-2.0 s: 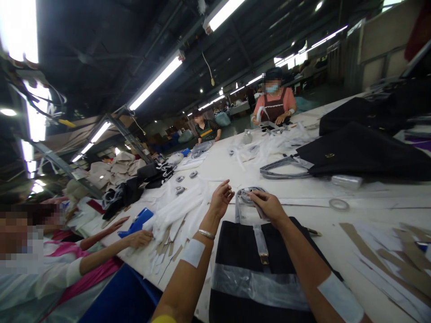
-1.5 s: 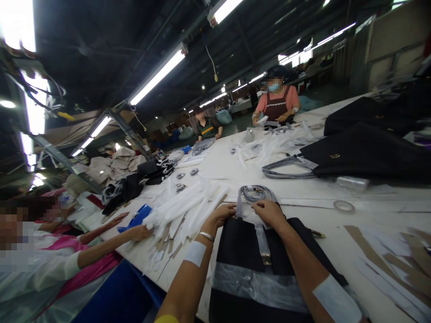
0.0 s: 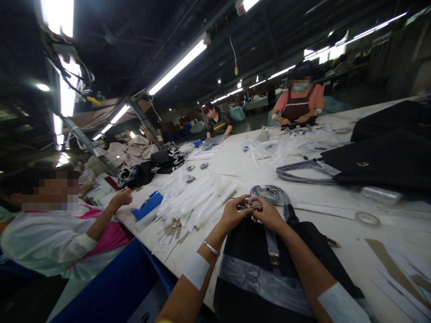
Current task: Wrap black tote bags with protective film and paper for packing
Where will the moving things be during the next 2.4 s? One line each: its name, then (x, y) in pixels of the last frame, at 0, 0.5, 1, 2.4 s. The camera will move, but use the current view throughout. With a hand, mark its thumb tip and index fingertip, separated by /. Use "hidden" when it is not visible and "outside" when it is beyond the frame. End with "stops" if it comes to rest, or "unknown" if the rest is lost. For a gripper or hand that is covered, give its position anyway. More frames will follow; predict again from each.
brown paper hang tag: hidden (243, 210) (219, 215) hidden
left hand: (252, 210)/(251, 195) (241, 209)/(238, 196) (215, 212)/(211, 206) (269, 256)/(273, 243)
right hand: (248, 211)/(248, 201) (259, 197)/(255, 197) (259, 200)/(257, 197) (303, 185)/(299, 184)

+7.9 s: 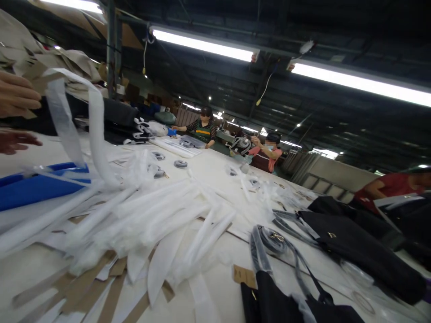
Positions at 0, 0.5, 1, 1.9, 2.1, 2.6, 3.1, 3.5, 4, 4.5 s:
black tote bag with wrapped handles: (293, 310) (293, 310) (293, 310) (293, 310) (293, 310) (293, 310) (293, 310) (293, 310) outside outside
bunch of white foam sheets: hidden hidden hidden (219, 222) (219, 227) (207, 220) stops
white foam sheet with curved end: hidden hidden hidden hidden hidden hidden (252, 219) outside outside outside

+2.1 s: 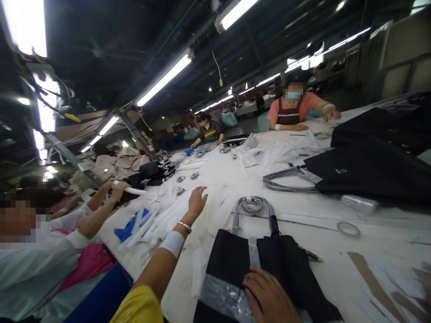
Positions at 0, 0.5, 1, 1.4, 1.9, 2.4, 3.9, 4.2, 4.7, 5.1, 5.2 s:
black tote bag with wrapped handles: (256, 283) (256, 283) (256, 283) (256, 283) (267, 318) (273, 313) (247, 292) (245, 301) (250, 308) (253, 310) (254, 309)
white foam sheet with curved end: hidden hidden (222, 199) outside outside (416, 268) (298, 295) (343, 272) (297, 255) (304, 261) (305, 260)
left hand: (209, 197)/(207, 189) (227, 222)/(225, 211) (218, 208)/(217, 203) (285, 249)/(315, 265) (320, 259)/(319, 255) (310, 251)/(310, 251) (287, 267)/(278, 263) (284, 277)/(282, 266) (285, 277)/(282, 264) (287, 275)/(288, 262) (288, 275)/(289, 263)
right hand: (252, 290)/(242, 283) (243, 284)/(244, 285) unknown

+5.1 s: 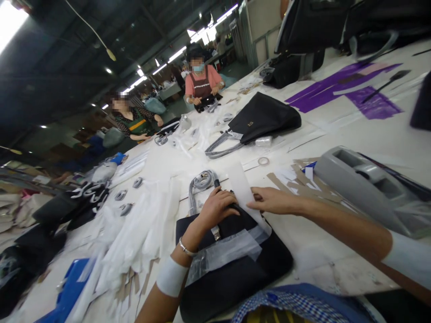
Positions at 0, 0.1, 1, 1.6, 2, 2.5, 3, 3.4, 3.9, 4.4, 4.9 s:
white foam sheet with curved end: (246, 197) (247, 197) (249, 210) (251, 210) (250, 211) (248, 208) (248, 212) (253, 215) (254, 217) (262, 229) (264, 232)
left hand: (241, 214)/(239, 206) (241, 214)/(239, 205) (231, 190)/(235, 185) (227, 189)/(231, 184) (226, 189)/(230, 185) (224, 185)/(230, 183) (222, 185)/(226, 180) (236, 189)/(237, 187) (259, 221)/(258, 217) (250, 210)/(254, 207) (251, 212)/(255, 209)
right hand: (249, 207)/(246, 203) (246, 199)/(244, 196) (238, 193)/(243, 196) (248, 207)/(249, 208) (247, 207)/(247, 210) (239, 201)/(238, 202) (241, 209)/(241, 211) (269, 229)/(272, 233) (269, 246)/(269, 247) (286, 251)/(281, 249) (295, 249)/(287, 257)

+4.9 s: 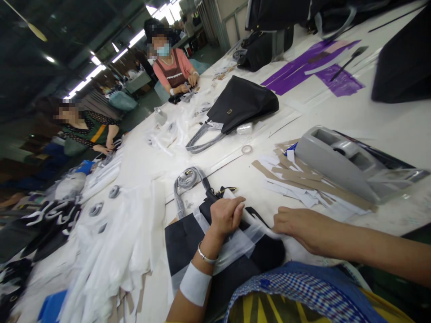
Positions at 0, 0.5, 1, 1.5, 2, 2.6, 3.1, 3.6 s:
black tote bag with wrapped handles: (221, 249) (219, 248) (216, 247) (220, 252) (222, 253) (209, 256) stops
white foam sheet with curved end: (256, 224) (261, 228) (251, 226) (256, 224) (254, 222) (237, 209) hidden hidden
left hand: (240, 206)/(244, 201) (250, 219)/(253, 208) (241, 221)/(249, 213) (256, 203)/(257, 201) (246, 199)/(240, 202) (225, 232)/(223, 214) (252, 241)/(239, 220) (236, 222)/(238, 216)
right hand: (286, 234)/(280, 243) (276, 231)/(271, 234) (267, 231)/(267, 232) (267, 231)/(258, 226) (272, 250)/(256, 227) (260, 246)/(245, 235) (144, 281)/(125, 271) (128, 244)/(130, 240)

